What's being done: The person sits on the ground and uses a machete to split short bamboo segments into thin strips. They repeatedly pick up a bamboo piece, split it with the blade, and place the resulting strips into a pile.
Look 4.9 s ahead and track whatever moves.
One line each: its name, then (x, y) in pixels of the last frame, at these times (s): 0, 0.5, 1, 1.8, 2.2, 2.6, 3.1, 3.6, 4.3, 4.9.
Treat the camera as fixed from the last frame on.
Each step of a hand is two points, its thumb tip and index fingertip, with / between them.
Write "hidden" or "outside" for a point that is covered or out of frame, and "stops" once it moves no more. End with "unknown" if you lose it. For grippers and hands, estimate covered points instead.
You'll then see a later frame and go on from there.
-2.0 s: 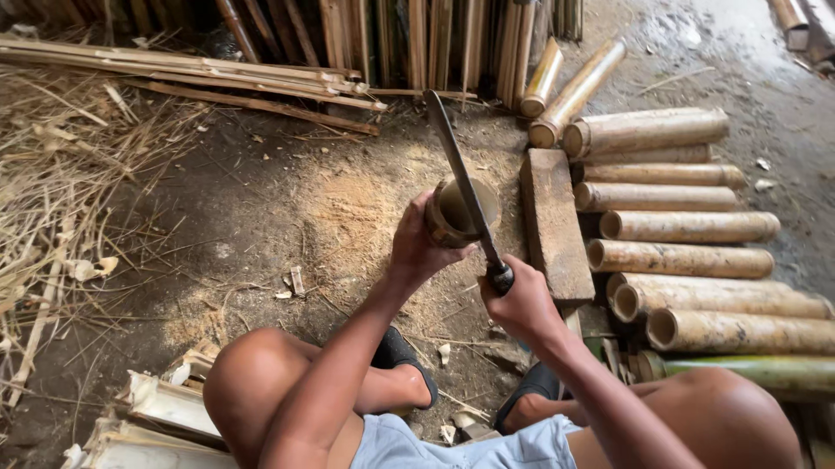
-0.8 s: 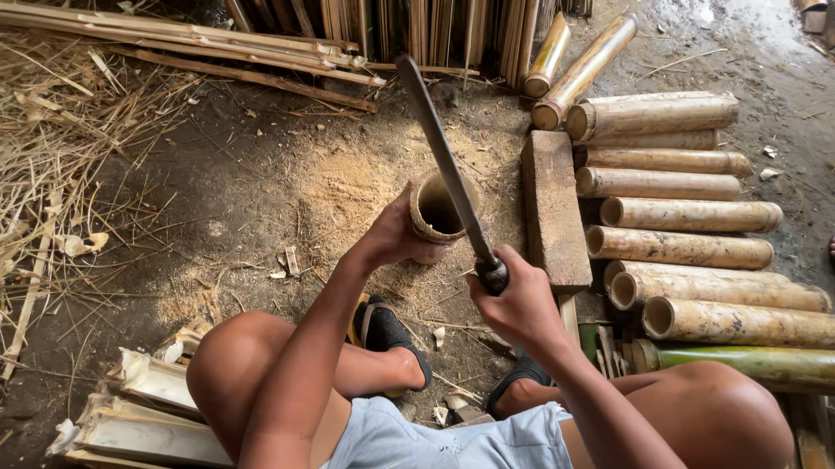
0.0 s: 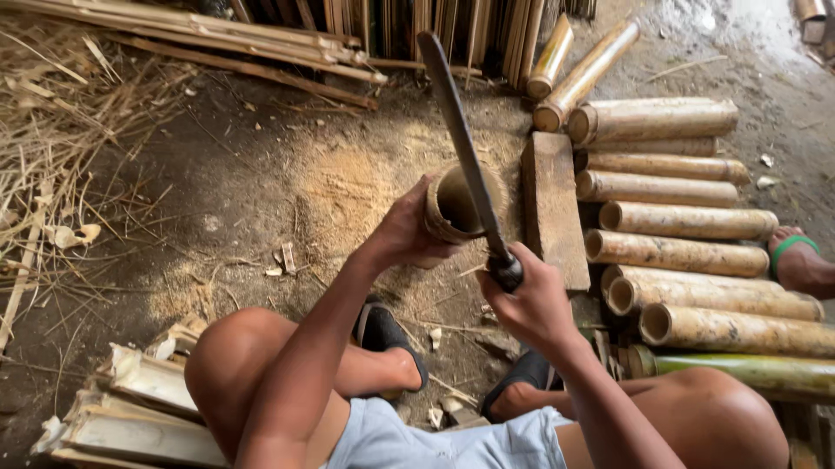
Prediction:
machete with dark handle: (480, 193) (477, 198) (510, 194) (516, 197) (568, 209) (537, 195) (477, 200) (505, 181) (455, 194) (486, 207)
tan bamboo segment: (457, 208) (457, 203) (473, 205) (471, 211) (481, 213) (472, 205) (434, 203) (427, 198) (430, 204) (444, 207)
left hand: (461, 246)/(452, 165) (470, 240)/(440, 175) (491, 239)/(461, 170) (503, 241)/(463, 180) (540, 239)/(514, 187) (522, 239)/(485, 181) (458, 231)/(421, 170) (444, 236)/(414, 164) (445, 243)/(408, 164) (471, 236)/(439, 171)
right hand: (480, 276)/(491, 270) (474, 273)/(485, 266) (496, 267)/(504, 269) (494, 271)/(506, 278) (551, 264)/(559, 256) (506, 261)/(514, 265) (481, 279)/(495, 265) (483, 278)/(500, 265) (463, 278)/(476, 268) (491, 259)/(506, 261)

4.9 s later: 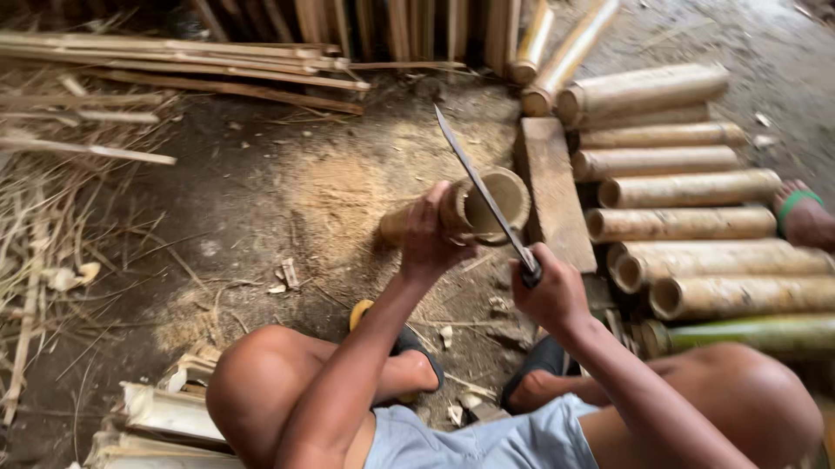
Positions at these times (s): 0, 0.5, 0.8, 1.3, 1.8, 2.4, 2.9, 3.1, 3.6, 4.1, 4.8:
machete with dark handle: (496, 211) (482, 182) (463, 184) (519, 160) (481, 164) (476, 190) (467, 182) (489, 187) (539, 152) (482, 183) (585, 153)
tan bamboo segment: (454, 214) (445, 195) (444, 196) (453, 180) (428, 175) (447, 200) (459, 198) (476, 199) (496, 180) (459, 182) (473, 189)
left hand: (482, 241)/(448, 178) (475, 222)/(428, 166) (469, 225)/(422, 166) (494, 215)/(455, 161) (460, 206)/(412, 154) (465, 232)/(440, 166) (465, 208)/(438, 158) (483, 243)/(462, 159) (525, 213)/(486, 146) (490, 217)/(443, 160) (489, 227)/(457, 154)
right hand: (505, 264)/(519, 265) (481, 262)/(497, 262) (471, 262)/(486, 262) (507, 222)/(516, 221) (486, 265)/(492, 245) (500, 271)/(513, 254) (494, 266)/(506, 254) (504, 270)/(518, 266) (536, 232)/(550, 224) (509, 285)/(523, 260) (538, 271)/(555, 256)

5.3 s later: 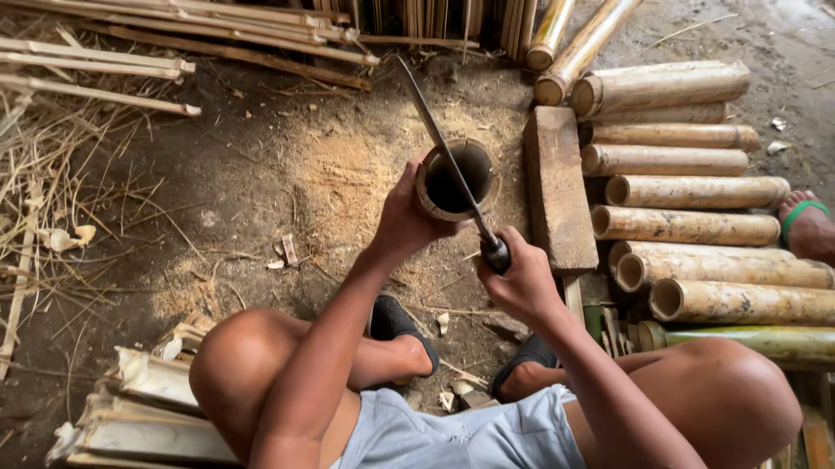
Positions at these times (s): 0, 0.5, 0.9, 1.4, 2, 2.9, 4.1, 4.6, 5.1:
machete with dark handle: (457, 176) (464, 162) (471, 171) (486, 160) (473, 237) (445, 222) stops
tan bamboo segment: (453, 185) (455, 179) (463, 187) (474, 179) (389, 151) (424, 200) (435, 203) (413, 210) (436, 210)
left hand: (472, 220)/(443, 156) (470, 222)/(445, 144) (469, 229)/(441, 145) (484, 220)/(447, 154) (437, 174)/(361, 146) (444, 223)/(436, 169) (477, 145)/(458, 163) (339, 51)/(348, 77) (418, 65)/(418, 93)
right hand: (477, 261)/(490, 246) (470, 245)/(478, 234) (469, 248)/(479, 244) (480, 237)/(488, 233) (472, 271)/(485, 265) (451, 193)/(448, 194) (486, 156)/(471, 169) (567, 254)/(546, 252) (528, 189)/(510, 194)

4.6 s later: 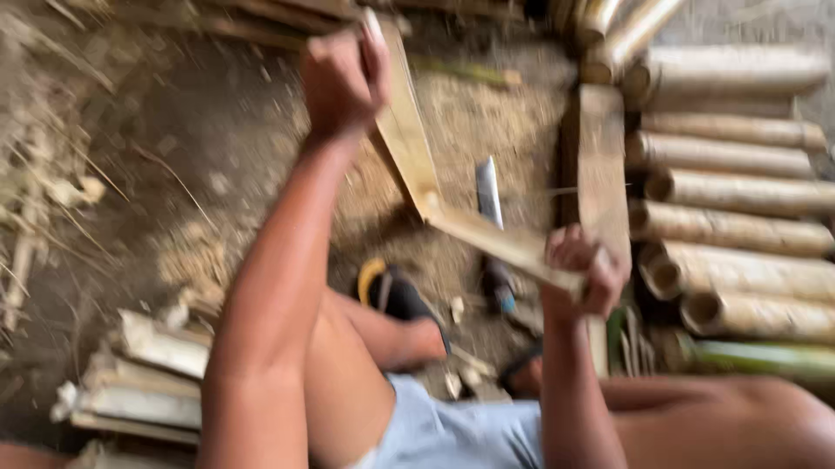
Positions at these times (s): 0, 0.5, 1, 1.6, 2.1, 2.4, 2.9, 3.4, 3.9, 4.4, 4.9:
tan bamboo segment: (437, 202) (463, 203) (474, 204) (459, 203) (452, 209) (449, 189) (417, 182) (459, 208) (478, 201) (466, 195) (452, 188)
left hand: (375, 18)/(382, 49) (462, 43)/(458, 74) (529, 131)/(510, 132) (513, 138)/(481, 155) (492, 127)/(466, 158) (494, 77)/(465, 117) (384, 26)/(375, 74) (371, 37)/(376, 74) (508, 99)/(454, 114) (464, 80)/(467, 135) (428, 50)/(447, 100)
right hand: (598, 266)/(574, 260) (564, 191)/(544, 194) (537, 172)/(512, 170) (514, 131)/(495, 146) (500, 135)/(487, 158) (490, 142)/(489, 170) (504, 277)/(506, 273) (620, 218)/(592, 225) (535, 180)/(515, 205) (507, 146)/(515, 118) (491, 130)/(500, 148)

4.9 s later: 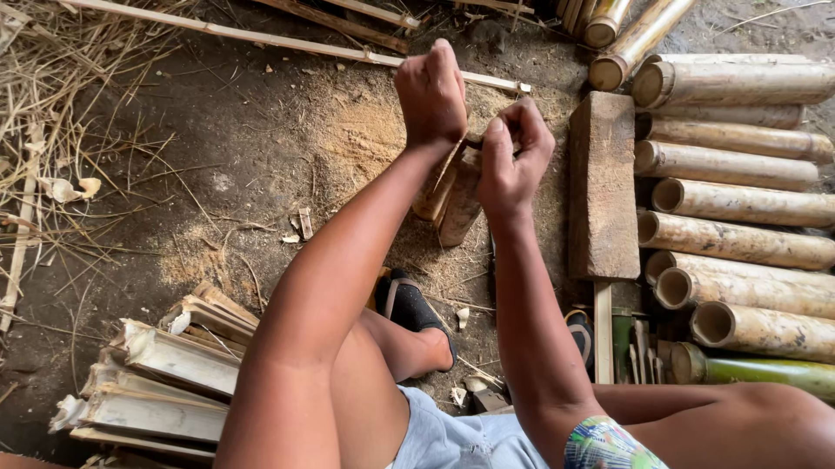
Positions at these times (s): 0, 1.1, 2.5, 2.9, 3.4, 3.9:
tan bamboo segment: (457, 182) (466, 178) (259, 299) (303, 288) (290, 269) (290, 269)
left hand: (435, 41)/(454, 92) (471, 52)/(473, 94) (258, 303)/(208, 315) (301, 277)/(278, 265) (304, 267)/(297, 259) (382, 407)/(381, 374)
right hand: (498, 124)/(506, 143) (510, 122)/(512, 130) (307, 332)/(306, 301) (343, 333)/(322, 278) (346, 218)/(346, 211) (481, 411)/(476, 397)

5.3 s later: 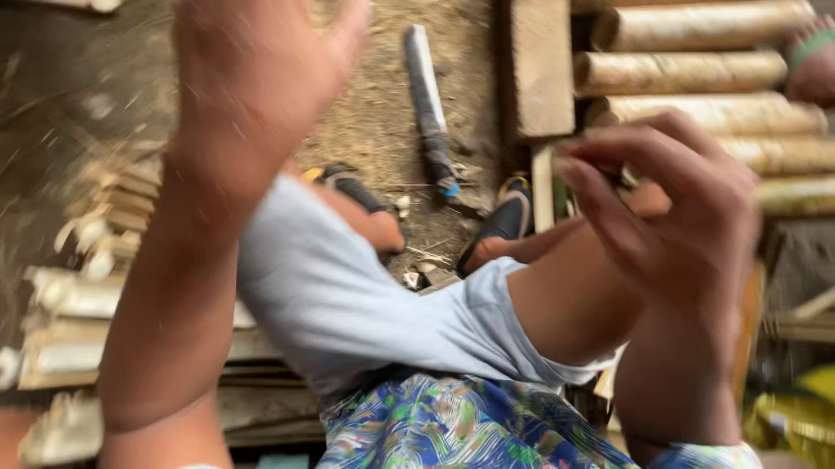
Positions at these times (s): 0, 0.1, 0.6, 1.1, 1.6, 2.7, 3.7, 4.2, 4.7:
machete with dark handle: (429, 115) (429, 115) (429, 115) (429, 115) (429, 115) (429, 115) outside (472, 5) outside
green bamboo segment: (789, 195) (789, 195) (789, 195) (789, 195) (789, 195) outside (429, 12) (435, 28) (474, 67)
left hand: (355, 21)/outside (471, 171)/(461, 174) (494, 360)/(491, 348) (543, 189)/(535, 190) (514, 171)/(501, 162) (734, 19)/outside (449, 79)/(427, 5) (446, 82)/(395, 4) (460, 129)/(451, 34)
right hand: (572, 177)/(583, 157) (610, 251)/(629, 235) (575, 379)/(568, 362) (631, 175)/(642, 181) (702, 221)/(715, 249) (585, 149)/(602, 95) (491, 87)/(502, 63) (472, 121)/(499, 94) (506, 107)/(519, 79)

